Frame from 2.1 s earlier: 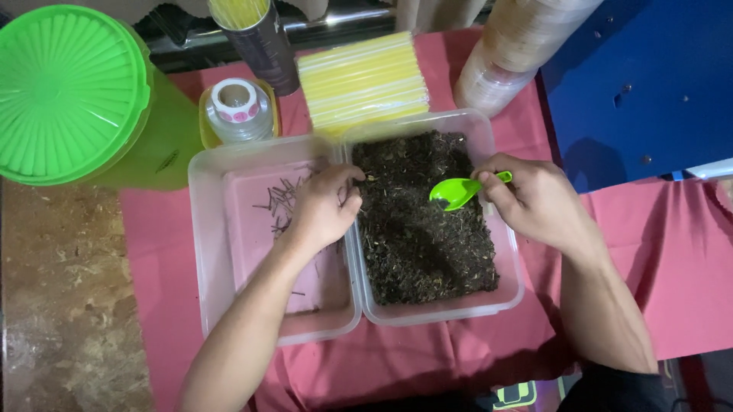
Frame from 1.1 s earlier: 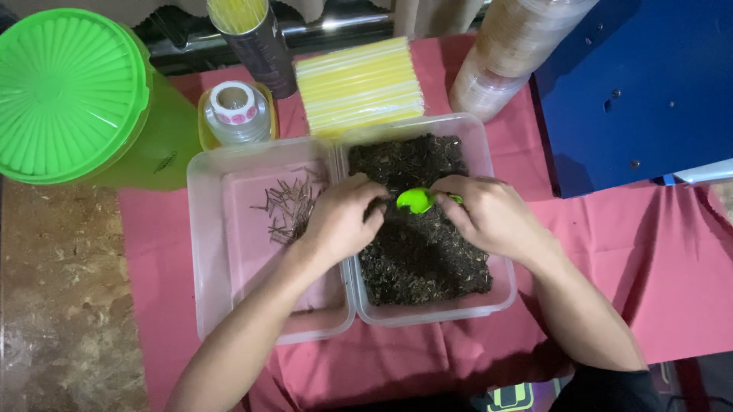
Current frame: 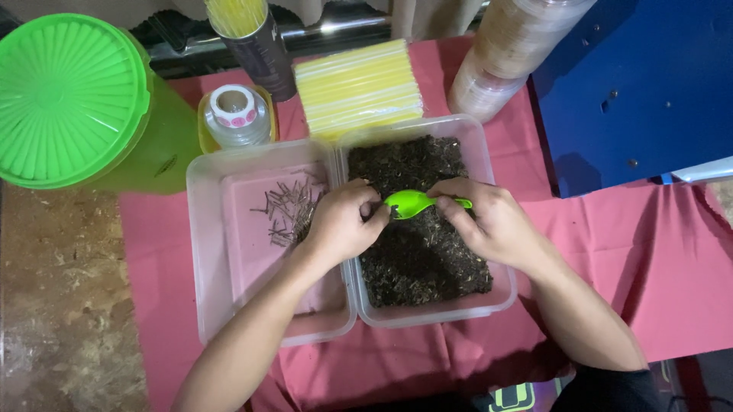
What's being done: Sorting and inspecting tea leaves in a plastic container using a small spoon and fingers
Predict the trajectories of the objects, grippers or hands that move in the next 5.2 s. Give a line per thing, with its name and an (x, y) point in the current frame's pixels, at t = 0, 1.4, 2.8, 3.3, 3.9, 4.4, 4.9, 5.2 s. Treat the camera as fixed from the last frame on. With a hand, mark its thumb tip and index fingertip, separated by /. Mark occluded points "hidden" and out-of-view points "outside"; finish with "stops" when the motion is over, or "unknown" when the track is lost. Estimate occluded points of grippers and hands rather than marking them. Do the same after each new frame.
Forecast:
small green plastic spoon: (417, 203) (442, 196) (427, 200) (431, 194) (437, 192) (464, 201) (443, 169) (438, 174)
left hand: (386, 205)/(376, 208) (376, 193)/(378, 197) (371, 198)/(372, 202) (312, 223)/(314, 220) (305, 210)/(303, 194) (388, 214)/(374, 220) (373, 196)/(368, 203) (368, 191)/(366, 202)
right hand: (439, 197)/(430, 187) (459, 189)/(455, 183) (448, 199)/(439, 189) (451, 197)/(443, 185) (459, 202)/(452, 192) (472, 196)/(472, 190) (448, 179)/(442, 174) (456, 186)/(448, 178)

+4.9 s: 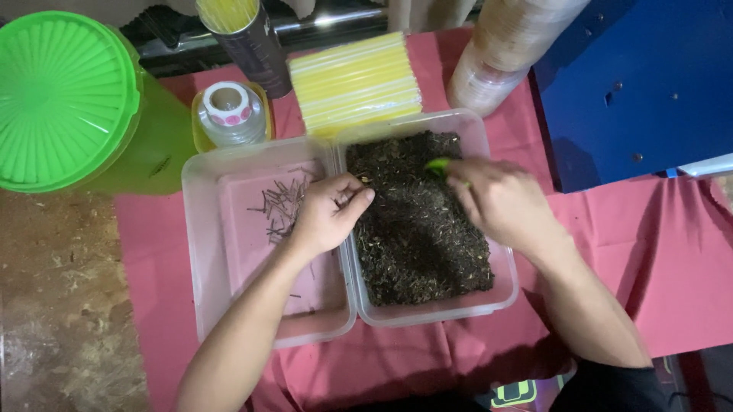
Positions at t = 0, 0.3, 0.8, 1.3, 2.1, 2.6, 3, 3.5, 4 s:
small green plastic spoon: (442, 167) (437, 172) (368, 169) (419, 151) (431, 186) (413, 156) (410, 186) (443, 185) (445, 189)
left hand: (372, 195)/(366, 202) (366, 189)/(365, 201) (352, 180)/(355, 193) (355, 179)/(357, 198) (359, 185)/(361, 198) (370, 189)/(367, 202) stops
right hand: (447, 177)/(441, 171) (455, 184)/(447, 176) (387, 188)/(377, 177) (437, 181)/(430, 161) (445, 206)/(446, 200) (434, 173)/(422, 163) (420, 184)/(410, 185) (465, 170)/(447, 184) (462, 183)/(450, 184)

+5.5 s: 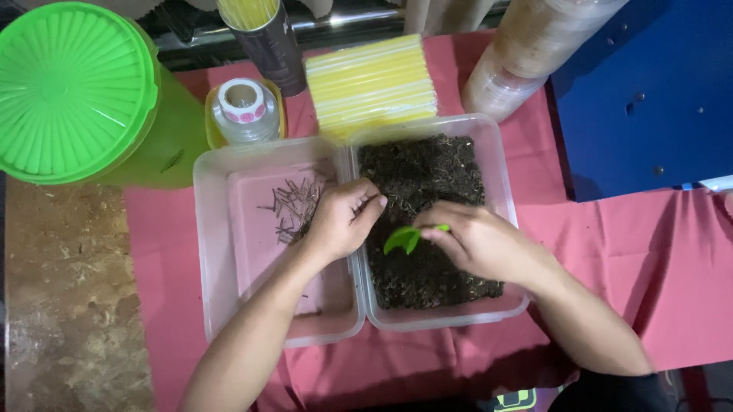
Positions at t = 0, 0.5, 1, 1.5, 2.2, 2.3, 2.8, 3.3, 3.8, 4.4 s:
small green plastic spoon: (408, 237) (443, 244) (449, 186) (481, 183) (443, 201) (441, 203) (438, 203) stops
right hand: (420, 231)/(415, 230) (460, 237)/(453, 240) (464, 185)/(463, 183) (502, 170)/(503, 169) (458, 184)/(456, 189) (453, 187)/(454, 187) (455, 182)/(452, 187) (450, 186)/(449, 185) (447, 191)/(445, 193) (461, 185)/(454, 195)

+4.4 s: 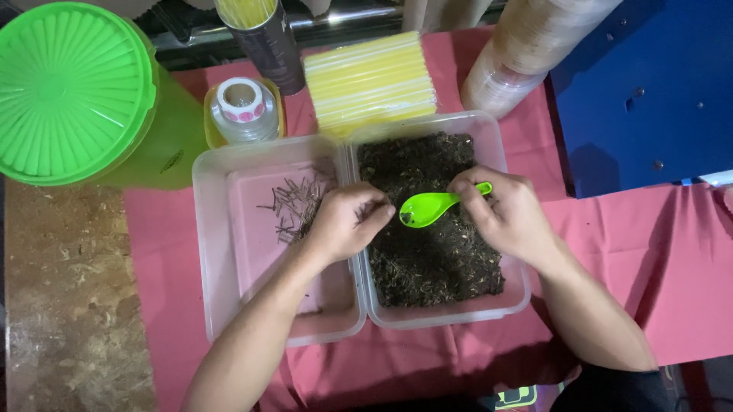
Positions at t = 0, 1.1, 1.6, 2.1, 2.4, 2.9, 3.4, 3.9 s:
small green plastic spoon: (435, 206) (442, 180) (439, 183) (444, 182) (427, 194) (446, 156) (466, 155) (445, 176)
left hand: (391, 205)/(389, 206) (386, 201)/(394, 197) (387, 203)/(393, 197) (375, 186)/(380, 182) (328, 200)/(329, 196) (353, 206)/(347, 207) (387, 195)/(389, 191) (387, 194)/(393, 195)
right hand: (461, 184)/(454, 194) (460, 194)/(456, 186) (457, 196)/(454, 190) (461, 187)/(457, 184) (442, 202)/(441, 192) (457, 178)/(456, 162) (476, 173)/(474, 155) (461, 186)/(451, 178)

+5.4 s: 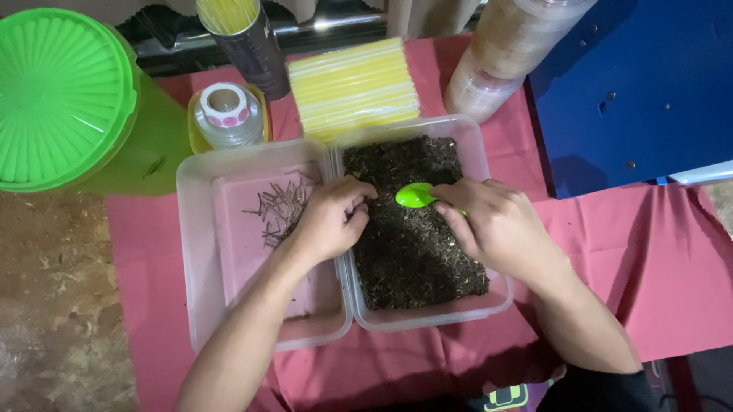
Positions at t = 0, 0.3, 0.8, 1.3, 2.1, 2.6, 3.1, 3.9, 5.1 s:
small green plastic spoon: (421, 196) (429, 194) (431, 191) (389, 191) (396, 208) (399, 219) (436, 193) (426, 187) (429, 192)
left hand: (365, 206)/(375, 199) (370, 220)/(376, 207) (371, 204)/(372, 203) (367, 198)/(361, 206) (368, 194)/(368, 196) (367, 191)/(368, 195) (369, 195)/(362, 200) (369, 193)/(368, 195) (390, 218)/(399, 211)
right hand: (441, 206)/(434, 195) (443, 202)/(439, 192) (445, 200)/(440, 189) (409, 212)/(397, 199) (415, 197)/(408, 209) (419, 200)/(408, 212) (457, 188)/(450, 185) (450, 189)/(444, 189) (450, 202)/(445, 191)

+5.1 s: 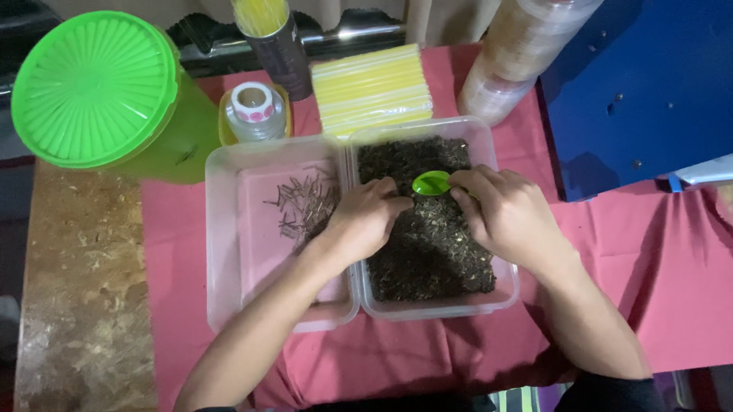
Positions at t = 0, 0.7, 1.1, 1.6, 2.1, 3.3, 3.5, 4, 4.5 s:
small green plastic spoon: (436, 183) (446, 176) (421, 203) (433, 168) (431, 163) (467, 144) (462, 146) (427, 155) (439, 180)
left hand: (399, 211)/(408, 204) (393, 202)/(395, 199) (375, 198)/(382, 183) (369, 207)/(373, 192) (367, 206)/(375, 193) (364, 208)/(374, 195) (364, 209)/(374, 198) (364, 207)/(373, 192) (364, 205)/(372, 192)
right hand: (456, 193)/(452, 183) (460, 182)/(458, 171) (438, 192)/(437, 193) (454, 174)/(448, 170) (449, 173)/(443, 166) (479, 154)/(481, 147) (470, 153)/(470, 148) (416, 151)/(407, 169) (454, 180)/(434, 176)

